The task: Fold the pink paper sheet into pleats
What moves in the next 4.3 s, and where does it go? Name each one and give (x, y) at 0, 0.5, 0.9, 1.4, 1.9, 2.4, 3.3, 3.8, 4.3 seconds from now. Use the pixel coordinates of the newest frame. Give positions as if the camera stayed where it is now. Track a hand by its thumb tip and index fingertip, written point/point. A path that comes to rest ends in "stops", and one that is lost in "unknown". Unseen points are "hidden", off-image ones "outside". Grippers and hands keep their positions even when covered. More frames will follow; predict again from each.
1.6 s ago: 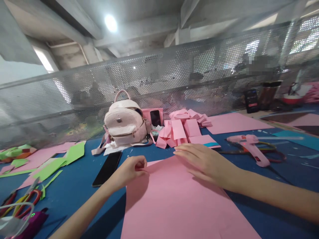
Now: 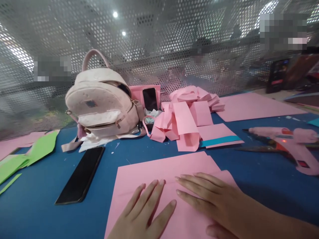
pink paper sheet with folded edge: (182, 214) (184, 214) (188, 209) (193, 213) (195, 215) (193, 216) (185, 232) (182, 229) (178, 231)
left hand: (167, 230)/(176, 201) (161, 219)/(178, 204) outside/(180, 207) outside/(182, 208) outside/(183, 209) outside/(183, 210) outside/(177, 213) outside/(171, 216) outside/(158, 216)
right hand: (206, 232)/(178, 194) (207, 235)/(179, 196) (215, 190)/(189, 181) (209, 183)/(198, 181) (211, 185)/(199, 183) (212, 185)/(195, 182) (214, 224)/(187, 219) (212, 221)/(184, 216) (213, 223)/(184, 215)

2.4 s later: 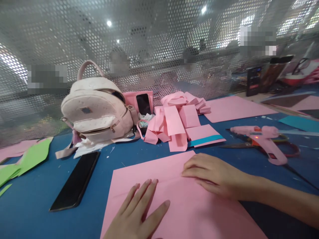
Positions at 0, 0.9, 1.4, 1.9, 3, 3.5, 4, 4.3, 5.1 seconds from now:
pink paper sheet with folded edge: (179, 206) (173, 221) (171, 219) (168, 221) (167, 219) (167, 218) (166, 219) (168, 219) (173, 217)
left hand: (164, 238)/(171, 201) outside/(166, 206) (162, 238)/(162, 209) outside/(150, 210) unknown
right hand: (196, 178)/(182, 176) (198, 212)/(174, 209) (196, 210)/(172, 207) (197, 210)/(172, 206) (197, 212)/(171, 207) (196, 209)/(169, 205) (197, 209)/(170, 207) (199, 210)/(172, 207) (199, 213)/(174, 208)

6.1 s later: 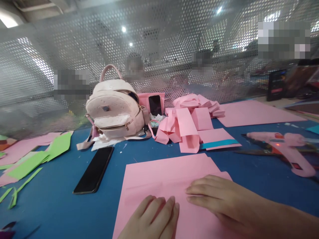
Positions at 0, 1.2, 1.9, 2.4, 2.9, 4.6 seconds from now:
pink paper sheet with folded edge: (185, 212) (184, 213) (177, 212) (181, 217) (181, 214) (180, 219)
left hand: (176, 224)/(178, 204) (168, 224)/(174, 208) unknown
right hand: (213, 211)/(186, 203) (213, 212)/(186, 204) (205, 223)/(181, 204) (207, 219)/(181, 204) (209, 225)/(181, 204) (138, 198)/(139, 200)

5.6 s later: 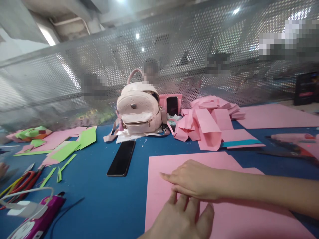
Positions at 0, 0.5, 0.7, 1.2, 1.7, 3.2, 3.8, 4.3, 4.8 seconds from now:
pink paper sheet with folded edge: (217, 209) (220, 215) (222, 214) (219, 206) (220, 206) outside outside outside outside
left hand: outside/(210, 202) outside/(213, 205) outside/(214, 205) (214, 231)/(213, 205) outside/(218, 209) (193, 198)/(195, 205) (194, 217)/(203, 203) outside/(221, 215) outside/(187, 212)

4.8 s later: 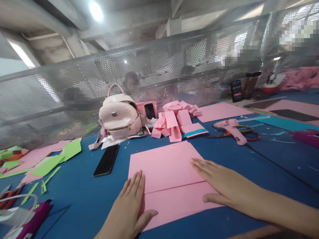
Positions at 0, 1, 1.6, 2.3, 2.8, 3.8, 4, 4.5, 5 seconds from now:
pink paper sheet with folded edge: (174, 196) (174, 205) (174, 188) (172, 190) (174, 188) (178, 182) (179, 184) (179, 189) (175, 184)
left hand: (153, 209)/(147, 176) (166, 196)/(156, 170) (148, 179)/(153, 168) (156, 212)/(152, 176) (158, 205)/(152, 179) (153, 184)/(156, 180) (142, 190)/(147, 183) (133, 193)/(137, 186) (153, 169)/(159, 167)
right hand: (202, 198)/(190, 165) (178, 211)/(167, 170) (175, 177)/(162, 167) (187, 184)/(178, 160) (196, 180)/(186, 159) (215, 172)/(204, 162) (217, 169)/(204, 161) (215, 165)/(207, 161) (194, 153)/(187, 157)

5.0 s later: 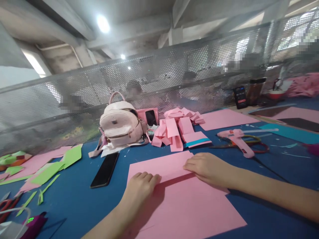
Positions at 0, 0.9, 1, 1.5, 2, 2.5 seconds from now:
pink paper sheet with folded edge: (174, 202) (156, 203) (153, 204) (163, 200) (164, 194) (161, 194)
left hand: (151, 184)/(158, 182) (142, 197)/(143, 192) (141, 198)/(141, 196) (149, 195)/(149, 190) (152, 182)/(160, 173) (154, 190)/(162, 188)
right hand: (195, 167)/(188, 171) (176, 198)/(158, 180) (189, 222)/(162, 200) (202, 205)/(184, 204) (193, 183)/(193, 192) (178, 172)/(184, 178)

